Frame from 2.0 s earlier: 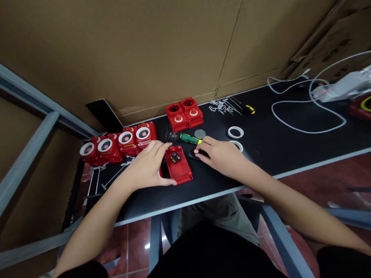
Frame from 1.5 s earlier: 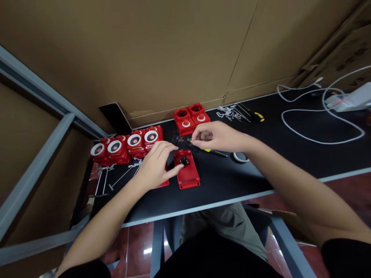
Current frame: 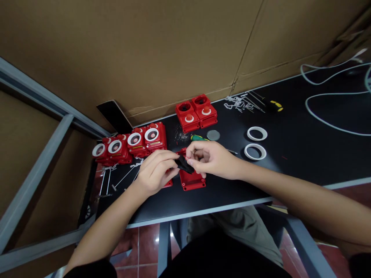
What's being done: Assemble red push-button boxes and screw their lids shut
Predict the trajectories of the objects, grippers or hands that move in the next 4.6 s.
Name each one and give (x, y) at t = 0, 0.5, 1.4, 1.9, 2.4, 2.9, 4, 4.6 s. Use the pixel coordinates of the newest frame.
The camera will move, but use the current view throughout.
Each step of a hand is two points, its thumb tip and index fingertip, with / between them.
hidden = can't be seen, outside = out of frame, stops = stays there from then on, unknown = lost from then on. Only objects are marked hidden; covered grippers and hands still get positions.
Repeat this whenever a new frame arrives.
black round disc with red-white center: (188, 164) (188, 157) (194, 142) (194, 145) (188, 159) stops
black square piece with red-white center: (181, 162) (181, 164) (176, 146) (173, 151) hidden hidden hidden hidden
left hand: (180, 166)/(177, 168) (180, 173)/(174, 172) (169, 150)/(172, 150) (168, 153)/(175, 151) (177, 163)/(181, 151) (183, 168)/(186, 150) (187, 166)/(191, 159) (187, 166)/(193, 160)
right hand: (181, 169)/(189, 162) (185, 162)/(185, 153) (190, 150)/(197, 140) (189, 152)/(194, 144) (190, 163)/(186, 160) (193, 154)/(188, 147) (258, 151)/(260, 142) (253, 157)/(257, 145)

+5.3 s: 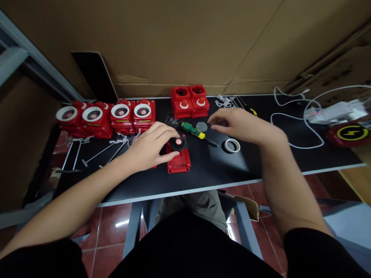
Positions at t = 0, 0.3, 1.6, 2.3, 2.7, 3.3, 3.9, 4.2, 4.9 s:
red lid with white ring and button: (155, 158) (155, 158) (155, 158) (155, 158) (155, 158) (155, 158) (149, 167) (154, 170) (216, 155)
translucent round cover disc: (202, 127) (202, 126) (180, 141) (179, 141) (179, 142) (179, 142) (179, 142) (179, 142) hidden
left hand: (176, 152)/(180, 140) (175, 151)/(178, 138) (176, 152)/(175, 135) (175, 151)/(175, 134) (167, 142)/(169, 124) (133, 158)/(137, 149) (133, 163)/(137, 161) (130, 169)/(131, 165) (186, 157)/(180, 129)
right hand: (211, 130)/(207, 129) (202, 134)/(195, 125) (180, 150)/(176, 131) (179, 152)/(175, 131) (202, 120)/(196, 115) (209, 116)/(200, 114) (205, 118)/(198, 116) (204, 125)/(198, 123) (197, 156)/(192, 131)

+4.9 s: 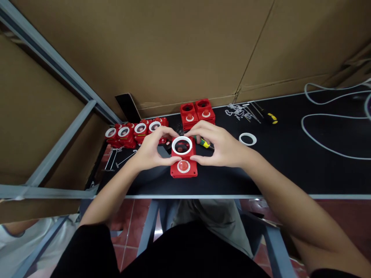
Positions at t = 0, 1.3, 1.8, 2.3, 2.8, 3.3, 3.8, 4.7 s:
left hand: (182, 162)/(177, 138) (182, 160)/(180, 142) (182, 159)/(183, 145) (182, 159)/(184, 150) (182, 161)/(184, 151) (182, 160)/(185, 148) (181, 161)/(184, 145) (165, 180)/(163, 163)
right hand: (189, 161)/(184, 140) (187, 160)/(183, 143) (188, 159)/(183, 144) (188, 159)/(184, 144) (188, 158)/(183, 144) (188, 159)/(183, 144) (188, 159)/(184, 142) (191, 180)/(199, 158)

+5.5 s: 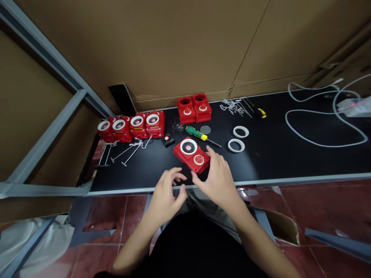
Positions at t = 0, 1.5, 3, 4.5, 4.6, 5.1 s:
red box base: (190, 161) (194, 160) (193, 161) (189, 153) (190, 153) (190, 157)
black round disc with red-white center: (188, 147) (189, 152) (188, 154) (186, 147) (186, 147) (186, 151)
left hand: (181, 184)/(182, 171) (184, 170)/(173, 144) (183, 168)/(175, 144) (183, 163)/(182, 135) (184, 163)/(183, 135) (183, 168)/(183, 138)
right hand: (194, 170)/(204, 147) (206, 169)/(203, 145) (243, 113)/(243, 113) (203, 142)/(204, 138) (203, 143)/(203, 140) (211, 124)/(204, 131)

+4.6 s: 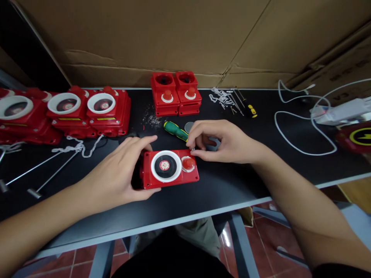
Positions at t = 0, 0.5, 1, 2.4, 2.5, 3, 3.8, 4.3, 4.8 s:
red box base: (169, 172) (168, 176) (169, 181) (169, 184) (169, 182) (165, 173) (162, 167) stops
red lid with white ring and button: (171, 167) (170, 170) (171, 175) (171, 177) (170, 176) (166, 164) (163, 159) stops
black round disc with red-white center: (165, 165) (162, 168) (164, 173) (163, 176) (163, 174) (159, 163) (153, 157) stops
green and yellow screwdriver: (179, 133) (179, 133) (187, 127) (242, 115) (249, 113) (221, 130) (210, 103) (208, 107) (227, 111)
small metal screw: (191, 150) (189, 152) (190, 159) (191, 164) (191, 162) (193, 165) (191, 150) (188, 150) (192, 152)
left hand: (158, 184)/(158, 140) (157, 192)/(159, 142) (157, 199)/(156, 163) (156, 199)/(160, 162) (156, 199)/(160, 162) (153, 187)/(154, 154) (152, 182)/(152, 146) stops
right hand: (191, 156)/(190, 150) (203, 124)/(191, 132) (182, 133)/(178, 119) (229, 118)/(218, 113) (226, 130)/(227, 89) (245, 131)/(196, 139) (211, 102)/(203, 103) (177, 103)/(218, 106) (228, 109)/(204, 103)

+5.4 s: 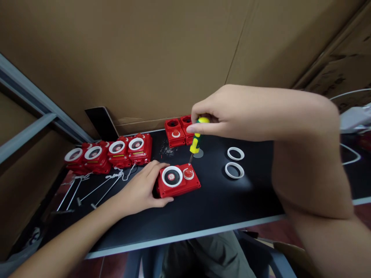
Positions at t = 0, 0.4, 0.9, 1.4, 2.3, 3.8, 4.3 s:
right hand: (186, 133)/(200, 134) (204, 139)/(196, 135) (205, 128)/(194, 130) (182, 132)/(202, 137) (205, 130)/(203, 131) (211, 129)/(192, 136) unknown

